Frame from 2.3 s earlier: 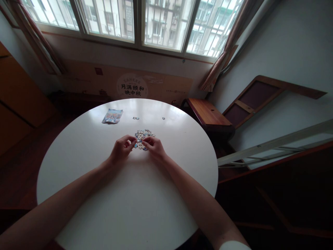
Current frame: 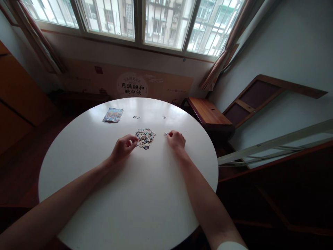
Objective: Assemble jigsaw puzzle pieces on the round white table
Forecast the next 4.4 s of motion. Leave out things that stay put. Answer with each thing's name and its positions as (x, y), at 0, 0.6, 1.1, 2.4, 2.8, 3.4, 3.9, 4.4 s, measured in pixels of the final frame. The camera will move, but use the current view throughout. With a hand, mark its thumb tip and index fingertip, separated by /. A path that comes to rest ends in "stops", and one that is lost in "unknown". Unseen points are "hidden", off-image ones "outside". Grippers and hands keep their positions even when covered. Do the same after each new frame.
small dark jigsaw piece: (166, 134) (167, 134) (168, 135) hidden hidden hidden hidden (166, 118)
right hand: (168, 135)/(168, 136) (169, 135)/(169, 137) (169, 137)/(169, 137) (158, 133)/(166, 128) (159, 123)/(168, 120) (159, 120)/(168, 116) stops

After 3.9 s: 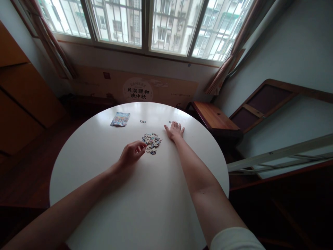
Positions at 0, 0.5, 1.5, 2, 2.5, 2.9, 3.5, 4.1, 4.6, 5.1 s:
right hand: (166, 125)/(173, 121) (166, 125)/(173, 122) (169, 129)/(167, 140) (165, 138)/(159, 143) (160, 140)/(160, 138) (157, 143)/(158, 142) (157, 144)/(158, 143) (156, 142)/(160, 145) (157, 143)/(160, 145) (158, 143)/(158, 142)

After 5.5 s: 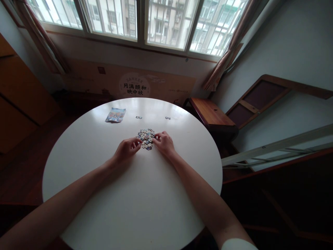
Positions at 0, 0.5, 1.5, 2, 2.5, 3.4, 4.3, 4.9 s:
small patterned jigsaw piece: (155, 137) (155, 138) (144, 141) (144, 143) (145, 140) stops
right hand: (154, 139)/(154, 137) (156, 140)/(155, 138) (146, 144)/(145, 141) (145, 145)/(144, 142) (148, 142)/(145, 140) stops

